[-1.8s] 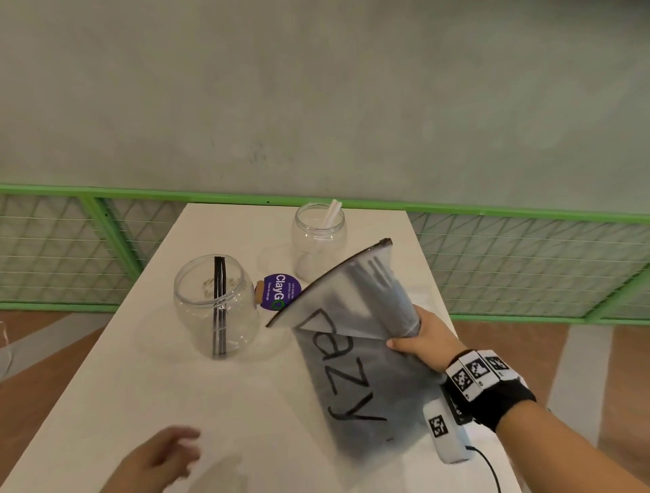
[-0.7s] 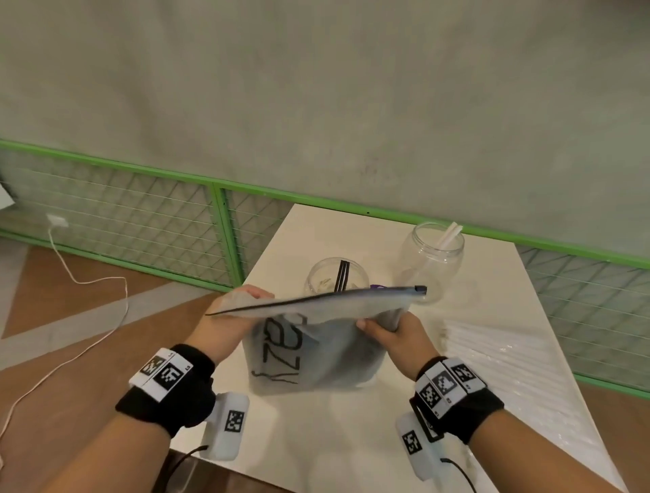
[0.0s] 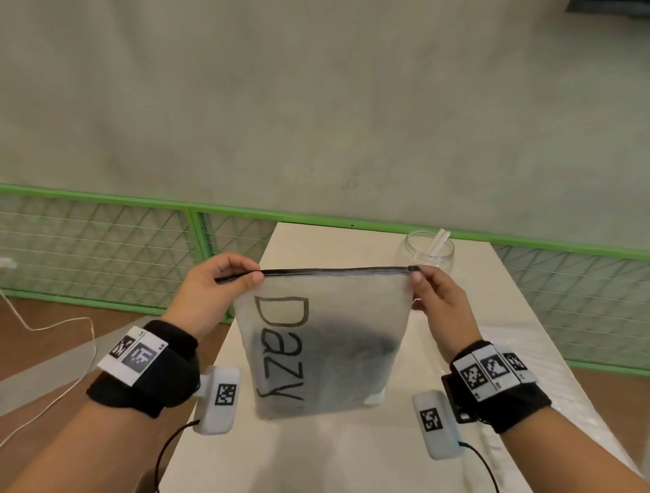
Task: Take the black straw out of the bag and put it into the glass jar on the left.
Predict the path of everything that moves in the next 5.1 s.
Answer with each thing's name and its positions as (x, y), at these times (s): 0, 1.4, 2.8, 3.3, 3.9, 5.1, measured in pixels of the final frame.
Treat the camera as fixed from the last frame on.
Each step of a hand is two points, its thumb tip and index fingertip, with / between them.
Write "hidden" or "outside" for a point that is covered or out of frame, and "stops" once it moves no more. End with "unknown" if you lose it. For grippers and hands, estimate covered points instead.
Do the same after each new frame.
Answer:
frosted zip bag marked Dazy: (325, 342) (347, 328) (373, 371) (375, 381) (376, 386) (373, 380)
left hand: (261, 277)/(256, 269) (256, 262)/(257, 263) (405, 379)/(378, 360) (370, 394)/(387, 319) (399, 419)/(384, 327) (376, 390)/(369, 322)
right hand: (409, 274)/(403, 276) (445, 259)/(447, 262) (408, 376)/(412, 368) (399, 394)/(416, 400) (384, 395)/(402, 330) (388, 377)/(398, 342)

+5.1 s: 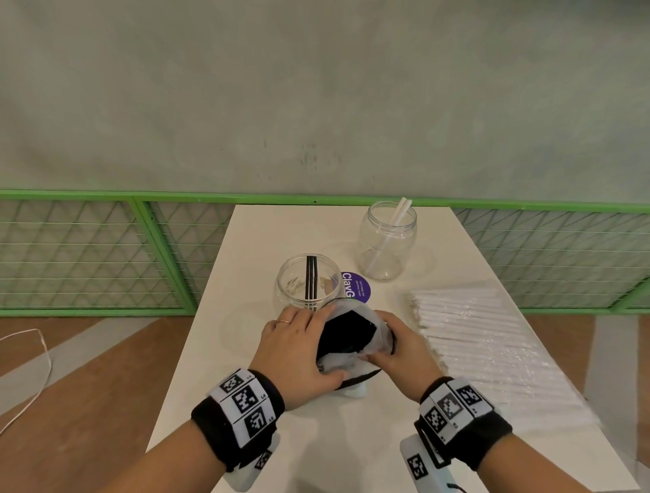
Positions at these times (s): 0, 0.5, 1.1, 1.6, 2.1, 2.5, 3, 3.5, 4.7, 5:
frosted zip bag marked Dazy: (343, 359) (340, 361) (327, 363) (329, 374) (327, 371) (326, 373) (321, 369) (313, 371) (310, 367) (309, 364)
left hand: (346, 369)/(334, 301) (353, 359)/(329, 298) (324, 338)/(323, 301) (336, 364)/(328, 323) (337, 356)/(318, 335) (335, 360)/(325, 322) (325, 346)/(315, 319) (308, 315)/(312, 315) (277, 323)/(281, 342) (268, 323)/(264, 309)
right hand: (358, 353)/(365, 317) (366, 361)/(351, 311) (331, 360)/(335, 299) (341, 362)/(348, 343) (344, 366)/(349, 324) (349, 368)/(357, 344) (344, 356)/(353, 313) (317, 355)/(326, 322) (313, 358)/(308, 323) (315, 353)/(315, 322)

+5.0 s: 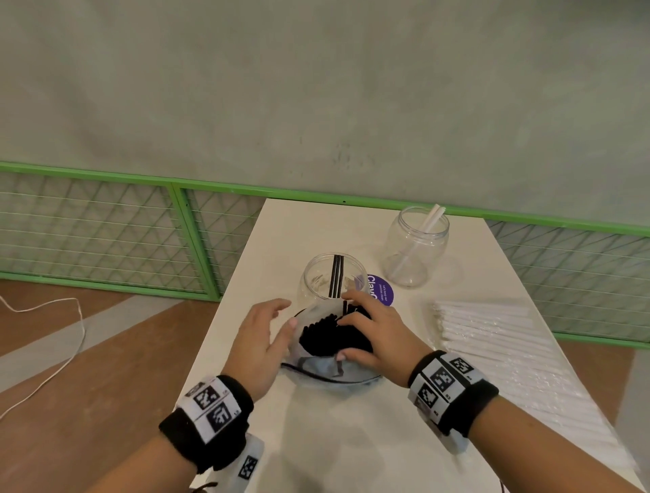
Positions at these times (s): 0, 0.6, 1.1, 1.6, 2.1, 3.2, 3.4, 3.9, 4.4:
frosted zip bag marked Dazy: (330, 362) (336, 360) (337, 355) (335, 352) (331, 353) (333, 376) (347, 373) (334, 374) (319, 377)
left hand: (294, 317)/(290, 303) (321, 341)/(313, 343) (308, 340)/(313, 339) (303, 345)/(312, 335) (294, 346)/(298, 347) (364, 380)/(352, 283) (357, 368)/(348, 291) (329, 358)/(308, 287) (301, 364)/(292, 317)
right hand: (337, 352)/(338, 321) (343, 336)/(341, 315) (348, 332)/(341, 311) (352, 334)/(346, 332) (364, 333)/(356, 334) (368, 366)/(363, 365) (389, 354)/(384, 333) (355, 381)/(353, 329) (337, 376)/(337, 348)

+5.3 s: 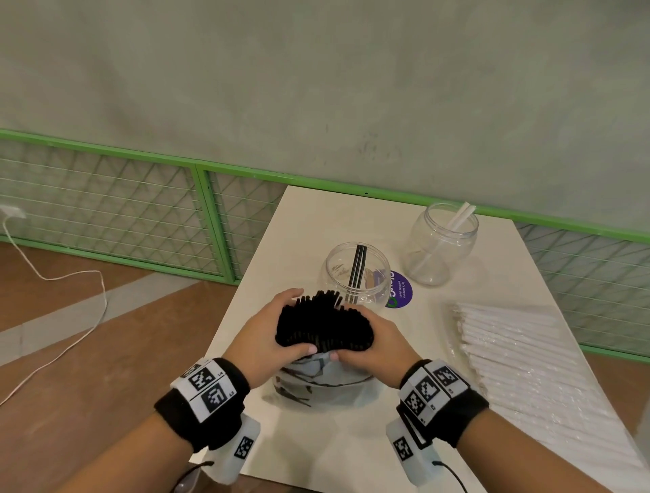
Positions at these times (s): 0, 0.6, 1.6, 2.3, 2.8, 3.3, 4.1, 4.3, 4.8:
first bunch of black straws: hidden hidden hidden hidden hidden (378, 330) (371, 318) (377, 309) (421, 208)
left hand: (317, 347)/(305, 287) (338, 342)/(336, 319) (329, 358)/(336, 306) (349, 325)/(347, 307) (355, 334)/(357, 295) (344, 320)/(342, 308) (336, 321)/(331, 316) (337, 322)/(330, 317) (340, 325)/(336, 318)
right hand: (331, 352)/(333, 311) (340, 354)/(353, 340) (349, 353)/(355, 330) (342, 334)/(351, 295) (337, 344)/(348, 334) (348, 331)/(375, 302) (349, 320)/(352, 313) (366, 290)/(362, 292) (422, 175)/(427, 175)

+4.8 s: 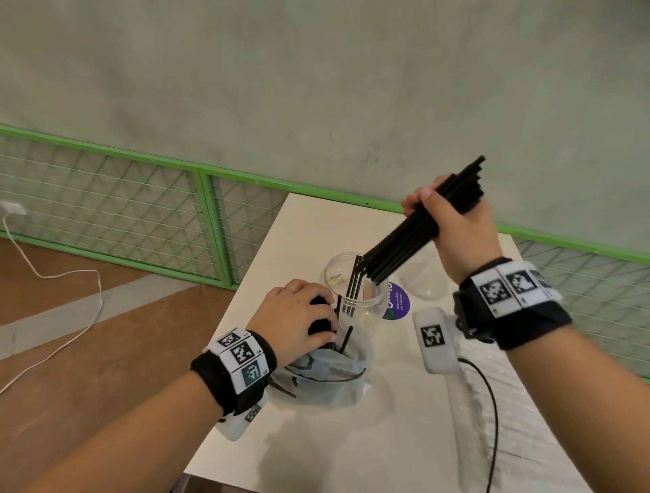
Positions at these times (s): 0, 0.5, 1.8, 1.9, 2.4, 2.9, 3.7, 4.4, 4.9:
first bunch of black straws: (420, 224) (371, 277) (355, 282) (355, 282) (355, 282) (355, 282) (355, 282) hidden hidden
second bunch of black straws: hidden hidden hidden hidden (353, 330) (371, 323) (370, 277) (361, 280) (360, 282)
left hand: (337, 336)/(332, 328) (340, 337)/(335, 330) (342, 341)/(344, 294) (344, 345)/(345, 287) (337, 334)/(340, 318) (336, 330)/(335, 319) (336, 328)/(336, 321) (333, 324)/(331, 317) (329, 320)/(327, 314)
right hand: (423, 191)/(428, 191) (362, 253)/(366, 253) (326, 348)/(332, 302) (321, 347)/(325, 312) (323, 348)/(338, 331) (357, 301)/(364, 311) (352, 250)/(369, 257) (346, 261)/(346, 239) (351, 248)/(344, 246)

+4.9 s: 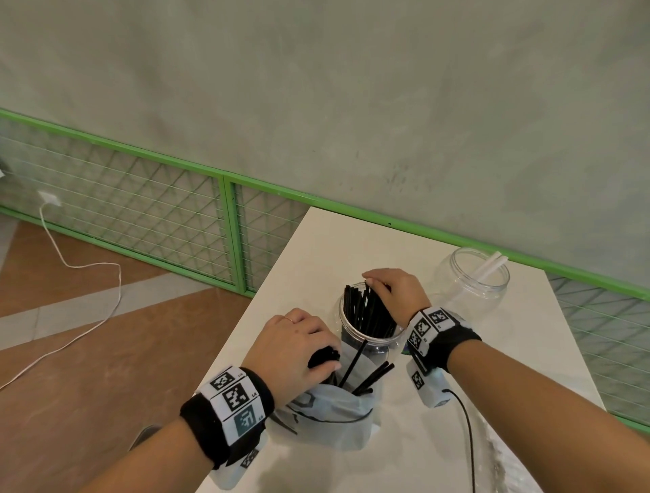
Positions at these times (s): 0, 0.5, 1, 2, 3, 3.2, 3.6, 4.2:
frosted zip bag marked Dazy: (329, 412) (329, 412) (328, 411) (327, 416) (314, 424) (316, 424) (318, 425) (322, 413)
second bunch of black straws: (377, 315) (363, 317) (372, 311) (382, 317) hidden hidden hidden hidden
third bunch of black straws: hidden hidden hidden hidden (345, 380) (347, 375) (383, 364) (392, 295)
left hand: (340, 362)/(339, 353) (342, 365)/(340, 355) (340, 364)/(338, 352) (340, 366)/(340, 357) (337, 387)/(338, 345) (328, 378)/(330, 362) (328, 371)/(326, 363) (327, 365)/(325, 358)
right hand: (370, 278)/(363, 275) (337, 298)/(338, 290) (362, 281)/(362, 277) (424, 305)/(410, 291) (313, 396)/(325, 371) (323, 384)/(337, 376) (376, 335)/(372, 338) (387, 266)/(389, 263)

